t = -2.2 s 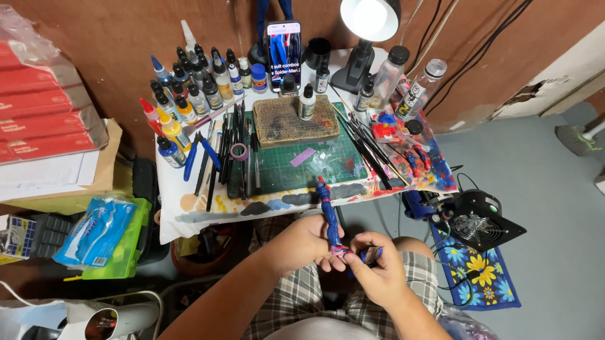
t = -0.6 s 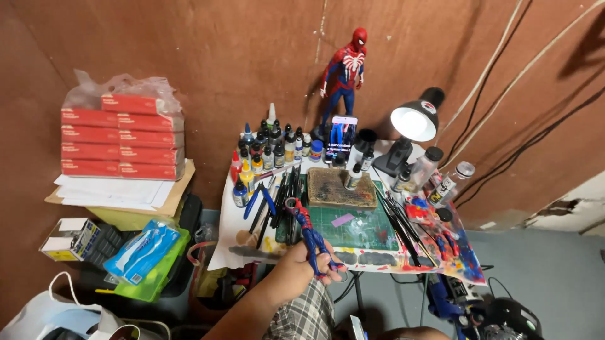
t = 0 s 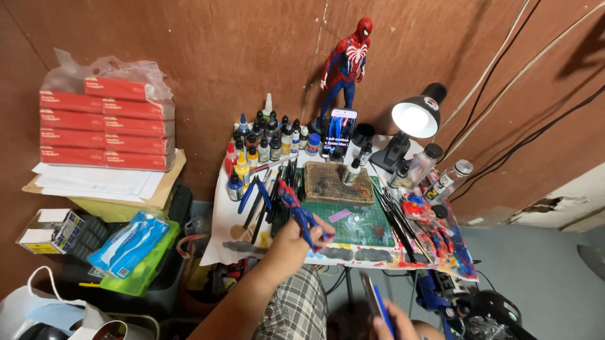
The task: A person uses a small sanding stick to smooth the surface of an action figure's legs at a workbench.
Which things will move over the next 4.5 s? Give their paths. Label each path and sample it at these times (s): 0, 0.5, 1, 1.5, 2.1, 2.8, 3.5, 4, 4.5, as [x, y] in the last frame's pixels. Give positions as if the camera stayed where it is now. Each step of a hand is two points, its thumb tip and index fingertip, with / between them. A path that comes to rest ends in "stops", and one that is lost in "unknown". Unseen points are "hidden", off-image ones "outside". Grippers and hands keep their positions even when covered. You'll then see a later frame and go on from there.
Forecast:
small Spider-Man action figure: [299, 212] [297, 194] [319, 199] [328, 204] [325, 204] [332, 201] [331, 201] [337, 199] [337, 198]
blue utility knife: [378, 304] [358, 236] [349, 229] [347, 230] [363, 233] [356, 230] [360, 230] [359, 225] [363, 230]
left hand: [321, 231]/[331, 234] [310, 203]/[318, 211] [312, 216]/[309, 225] [321, 220]/[318, 227] [318, 220]/[314, 228] [324, 220]/[321, 221] [323, 218]/[321, 220] [331, 218]/[327, 218] [329, 216]/[328, 209]
right hand: [375, 317]/[379, 301] [358, 244]/[356, 227] [354, 242]/[350, 224] [355, 243]/[350, 227] [373, 242]/[367, 231] [358, 241]/[355, 225] [366, 245]/[362, 232] [365, 236]/[360, 221] [369, 240]/[365, 227]

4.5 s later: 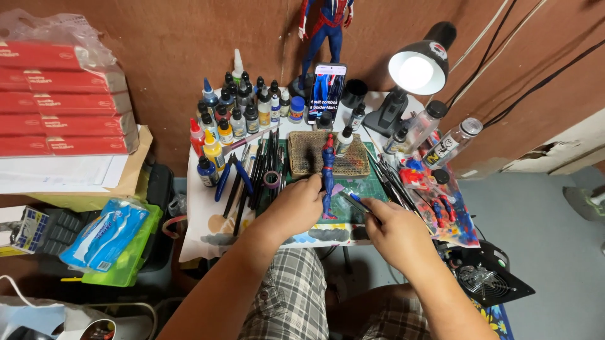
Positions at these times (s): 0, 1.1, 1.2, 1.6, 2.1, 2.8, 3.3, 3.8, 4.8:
small Spider-Man action figure: [328, 174] [319, 179] [320, 179] [320, 179] [307, 171] [314, 178] [294, 171] [312, 215] [331, 245]
blue utility knife: [359, 206] [353, 230] [353, 230] [351, 230] [345, 224] [345, 227] [342, 223] [402, 285] [378, 316]
left hand: [321, 196]/[319, 185] [311, 198]/[306, 204] [312, 198]/[307, 204] [315, 199]/[309, 205] [303, 198]/[326, 191] [306, 201]/[301, 205] [316, 194]/[320, 187] [336, 233]/[346, 237] [359, 252]/[362, 253]
right hand: [367, 217]/[361, 203] [365, 228]/[353, 211] [363, 227]/[351, 211] [360, 228]/[350, 211] [358, 225]/[349, 205] [355, 226]/[345, 209] [354, 227]/[346, 204] [405, 288]/[394, 275] [387, 299]/[369, 298]

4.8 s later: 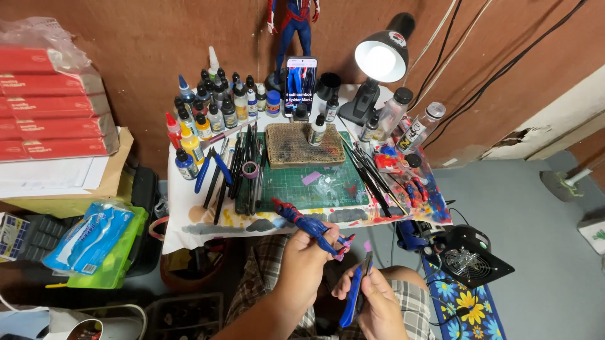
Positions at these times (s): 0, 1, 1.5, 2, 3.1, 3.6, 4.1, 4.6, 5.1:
small Spider-Man action figure: [308, 225] [331, 237] [313, 242] [314, 248] [314, 251] [319, 245] [317, 238] [314, 238] [313, 249]
blue utility knife: [356, 290] [383, 308] [348, 306] [350, 306] [350, 308] [379, 317] [371, 320] [364, 316] [351, 309]
small purple tape piece: [368, 246] [354, 274] [369, 271] [368, 268] [363, 266] [375, 271] [356, 279] [368, 275] [364, 268]
left hand: [335, 229]/[338, 231] [330, 265]/[341, 272] [340, 247]/[348, 250] [342, 255]/[347, 251] [341, 256]/[346, 253] [344, 261]/[345, 257] [336, 258]/[338, 263] [336, 249]/[341, 255] [342, 276]/[340, 260]
right hand: [364, 273]/[348, 274] [378, 297]/[378, 315] [363, 297]/[347, 286] [363, 296]/[351, 282] [362, 295]/[348, 290] [380, 299]/[369, 299] [370, 308]/[365, 312] [368, 302]/[356, 304] [362, 297]/[351, 295]

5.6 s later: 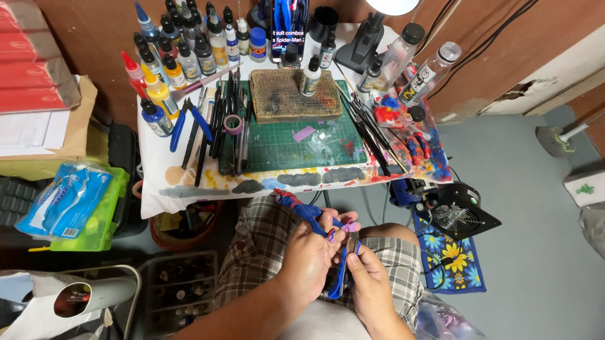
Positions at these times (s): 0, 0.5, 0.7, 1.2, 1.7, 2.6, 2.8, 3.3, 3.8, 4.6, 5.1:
small Spider-Man action figure: [303, 211] [304, 210] [305, 210] [305, 211] [305, 211] [305, 211] [304, 211] [304, 211] [304, 210] [302, 208] [316, 216]
blue utility knife: [343, 268] [347, 271] [347, 271] [347, 272] [346, 272] [346, 273] [346, 273] [350, 276] [360, 281] [375, 288] [396, 251]
small purple tape piece: [354, 227] [361, 231] [362, 232] [358, 232] [353, 230] [352, 230] [352, 230] [351, 232] [351, 231] [350, 230] [361, 246]
left hand: [329, 214]/[337, 219] [329, 215]/[337, 221] [330, 215]/[337, 223] [331, 216]/[337, 223] [330, 216]/[338, 221] [330, 217]/[339, 222] [330, 216]/[339, 222] [330, 217]/[337, 222] [330, 219]/[338, 221] [329, 217]/[337, 219] [340, 229]/[350, 230]
right hand: [351, 256]/[342, 253] [359, 260]/[346, 254] [359, 260]/[346, 253] [356, 261]/[344, 255] [354, 260]/[343, 254] [354, 260]/[343, 255] [353, 260]/[343, 254] [354, 261]/[343, 259] [358, 263]/[349, 271] [375, 265]/[359, 281] [371, 253]/[383, 242]

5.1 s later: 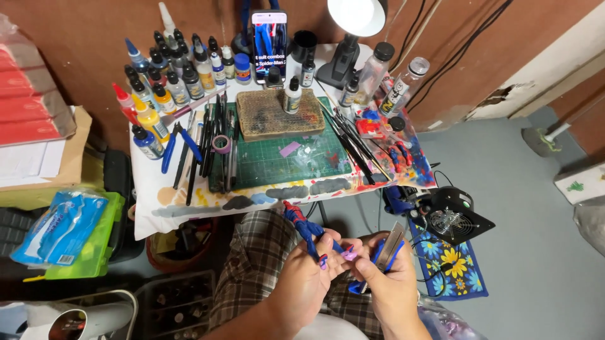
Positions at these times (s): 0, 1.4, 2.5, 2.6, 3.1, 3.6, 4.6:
small Spider-Man action figure: [304, 228] [318, 232] [316, 230] [314, 229] [259, 224] [254, 131] [274, 131]
blue utility knife: [383, 257] [377, 255] [377, 260] [375, 261] [356, 258] [312, 186] [305, 185]
left hand: [328, 239]/[338, 239] [342, 242]/[346, 248] [339, 242]/[342, 245] [335, 240]/[339, 242] [278, 229]/[289, 225] [278, 152]/[275, 158] [276, 152]/[279, 157]
right hand: [359, 260]/[371, 249] [358, 261]/[362, 254] [362, 260]/[361, 251] [363, 260]/[360, 254] [357, 264]/[347, 252] [315, 182]/[313, 169] [305, 178]/[302, 167]

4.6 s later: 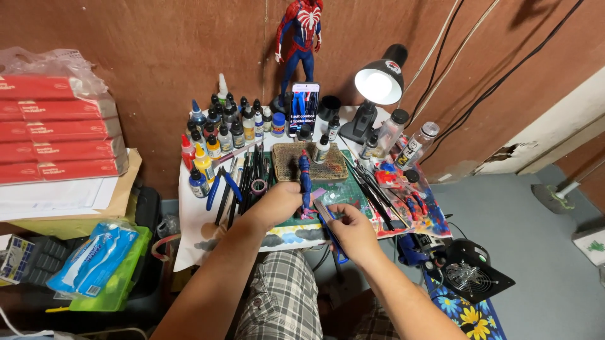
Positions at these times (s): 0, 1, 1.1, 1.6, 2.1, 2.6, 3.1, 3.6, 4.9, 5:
small Spider-Man action figure: [305, 180] [306, 180] [306, 180] [299, 174] [300, 203] [320, 233] [326, 246] [328, 237] [336, 241] [336, 241]
blue utility knife: [330, 229] [329, 228] [329, 226] [327, 220] [393, 255] [392, 277] [362, 302] [393, 311] [382, 309] [382, 309]
small purple tape piece: hidden hidden hidden hidden [344, 222] [369, 235] [369, 252] [357, 241] [368, 259] [368, 259]
small purple tape piece: hidden hidden hidden hidden [404, 211] [392, 255] [385, 268] [378, 282] [347, 290] [347, 290]
left hand: [307, 198]/[308, 203] [312, 199]/[309, 206] [316, 197]/[313, 207] [310, 189]/[309, 197] [321, 207]/[333, 213] [347, 232]/[358, 232] [347, 270]/[353, 272] [343, 261]/[350, 267] [346, 271]/[352, 277] [346, 270]/[352, 278]
right hand: [331, 223]/[328, 213] [331, 221]/[327, 210] [330, 219]/[326, 209] [329, 218]/[328, 205] [377, 255]/[380, 246] [362, 268]/[373, 262] [362, 305]/[364, 293] [397, 307]/[384, 301] [380, 313]/[377, 306] [379, 313]/[378, 306]

